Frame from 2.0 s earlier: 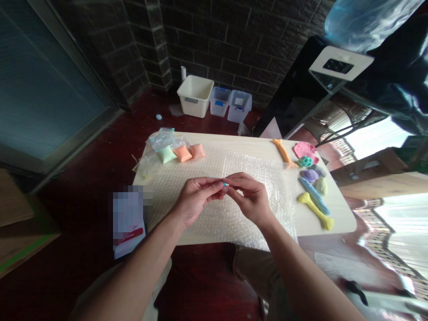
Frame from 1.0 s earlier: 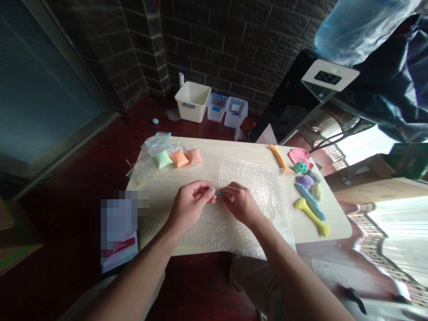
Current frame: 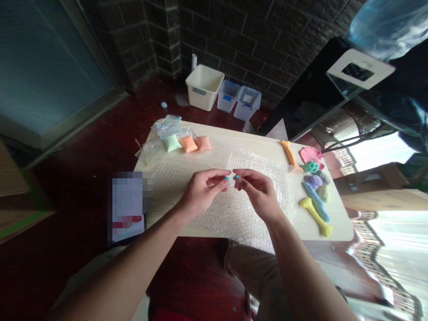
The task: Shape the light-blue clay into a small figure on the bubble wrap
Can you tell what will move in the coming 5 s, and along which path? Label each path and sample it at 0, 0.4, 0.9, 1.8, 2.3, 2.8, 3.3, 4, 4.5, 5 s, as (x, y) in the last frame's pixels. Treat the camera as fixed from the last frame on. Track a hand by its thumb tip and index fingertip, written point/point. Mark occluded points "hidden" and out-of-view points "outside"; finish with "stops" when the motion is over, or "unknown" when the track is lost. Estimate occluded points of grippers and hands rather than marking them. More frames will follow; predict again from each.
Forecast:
left hand: (233, 182)/(233, 174) (224, 173)/(222, 172) (209, 164)/(210, 161) (230, 175)/(231, 177) (230, 181)/(230, 178) stops
right hand: (236, 180)/(234, 174) (232, 182)/(234, 181) (232, 186)/(229, 181) (232, 182)/(231, 174) (230, 184)/(226, 179) (228, 186)/(225, 177) (228, 185)/(226, 177) (228, 184)/(224, 180) (229, 185)/(226, 180) (230, 184)/(229, 181)

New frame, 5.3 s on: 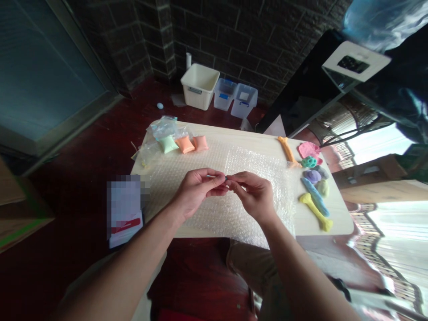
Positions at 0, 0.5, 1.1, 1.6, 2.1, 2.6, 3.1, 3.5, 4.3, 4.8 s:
left hand: (227, 177)/(224, 177) (228, 178)/(228, 178) (228, 178)/(228, 179) (215, 174)/(216, 175) (226, 177)/(226, 180) (228, 180)/(227, 180) (228, 179)/(227, 178) stops

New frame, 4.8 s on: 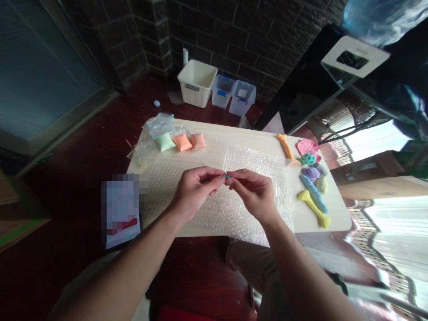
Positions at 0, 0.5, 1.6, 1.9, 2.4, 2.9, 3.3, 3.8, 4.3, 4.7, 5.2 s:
small light-blue clay figure: (227, 176) (228, 176) (228, 175) (226, 175) (227, 177) (226, 177) (226, 178) (225, 177) (245, 170) (237, 174) (225, 178)
left hand: (228, 179)/(226, 175) (228, 178)/(228, 178) (229, 178)/(228, 174) (228, 177)/(226, 175) (229, 178)/(226, 177) (227, 177)/(227, 177) (226, 177)/(225, 178) (225, 175)/(225, 179) (208, 166)/(221, 171) (215, 175)/(219, 169) (225, 173)/(227, 177)
right hand: (227, 182)/(228, 176) (227, 182)/(228, 173) (228, 180)/(229, 175) (227, 180)/(226, 179) (226, 182)/(225, 177) (227, 183)/(221, 175) (227, 183)/(221, 176) (228, 182)/(222, 178) (243, 172)/(243, 167) (240, 177)/(239, 170) (225, 183)/(220, 179)

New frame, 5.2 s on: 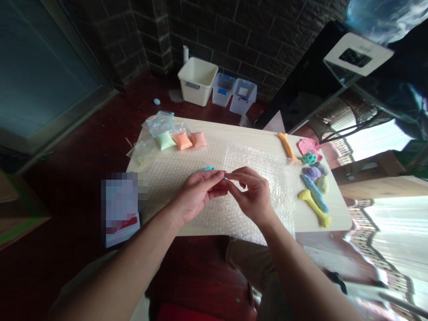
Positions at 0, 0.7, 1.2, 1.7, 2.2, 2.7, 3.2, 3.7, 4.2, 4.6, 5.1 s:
long light-blue clay roll: (209, 169) (209, 169) (209, 169) (209, 169) (209, 169) (209, 169) (209, 169) (209, 169) (209, 169) (209, 169) (202, 175)
left hand: (226, 172)/(227, 176) (228, 177)/(227, 173) (227, 177)/(225, 173) (228, 175)/(226, 173) (225, 178)/(222, 172) (228, 181)/(225, 173) (228, 182)/(223, 175) (227, 180)/(224, 176) (223, 173)/(224, 175) (225, 173)/(223, 179) (203, 176)/(200, 170)
right hand: (225, 182)/(220, 178) (227, 180)/(226, 172) (229, 178)/(227, 173) (230, 174)/(226, 175) (238, 165)/(234, 171) (227, 179)/(231, 175) (227, 182)/(229, 176) (227, 183)/(228, 176) (227, 180)/(227, 168) (226, 182)/(227, 173) (231, 178)/(232, 174)

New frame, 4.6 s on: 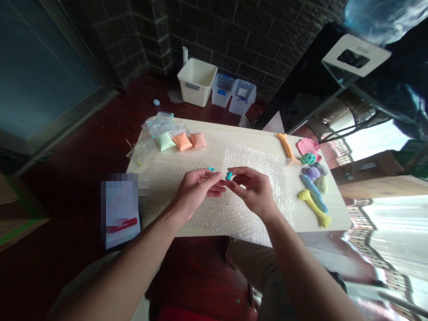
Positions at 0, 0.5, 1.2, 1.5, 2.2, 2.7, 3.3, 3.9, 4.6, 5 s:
long light-blue clay roll: (210, 169) (202, 176) (199, 169) (205, 181) (215, 190) (215, 190) (214, 191) (214, 188) (214, 196) (212, 199)
left hand: (225, 173)/(223, 180) (203, 176)/(200, 171) (199, 171)/(201, 167) (211, 182)/(209, 186) (218, 194)/(222, 193) (222, 191)/(223, 191) (225, 191)/(226, 192) (220, 189)/(224, 186) (222, 199)/(222, 201) (221, 202)/(219, 203)
right hand: (226, 183)/(227, 174) (231, 179)/(232, 174) (229, 182)/(226, 178) (241, 173)/(239, 169) (223, 196)/(220, 187) (225, 194)/(222, 188) (224, 194)/(225, 191) (223, 191)/(222, 189) (224, 200)/(221, 195) (223, 204)/(220, 201)

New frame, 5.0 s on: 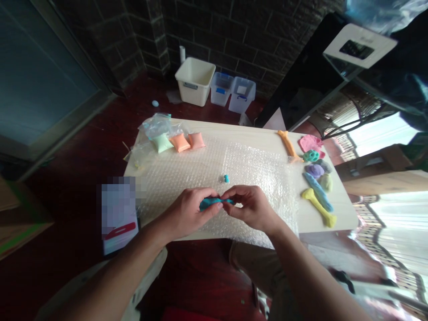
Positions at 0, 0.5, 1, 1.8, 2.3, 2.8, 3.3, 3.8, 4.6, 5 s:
long light-blue clay roll: (211, 202) (212, 198) (208, 200) (209, 201) (209, 199) (194, 179) (205, 179) (198, 175) stops
small light-blue clay piece: hidden hidden (231, 201) (233, 197) (234, 199) (236, 191) (238, 181) (235, 182) (219, 177) hidden
thin wooden toothpick: hidden hidden hidden hidden hidden (235, 178) (239, 177) (242, 176) (227, 189) hidden
left hand: (220, 204)/(219, 205) (222, 198)/(221, 201) (223, 198)/(220, 210) (220, 202)/(223, 201) (220, 201)/(220, 204) (207, 178)/(206, 171) (211, 180)/(215, 176) (230, 188)/(228, 189) (226, 182)/(224, 183) (230, 190)/(232, 198)
right hand: (222, 206)/(220, 203) (222, 205)/(217, 194) (223, 206)/(220, 203) (224, 201)/(224, 198) (227, 201)/(223, 202) (235, 181)/(231, 175) (233, 187)/(232, 179) (236, 178)/(235, 175) (226, 193)/(220, 175) (224, 198)/(219, 195)

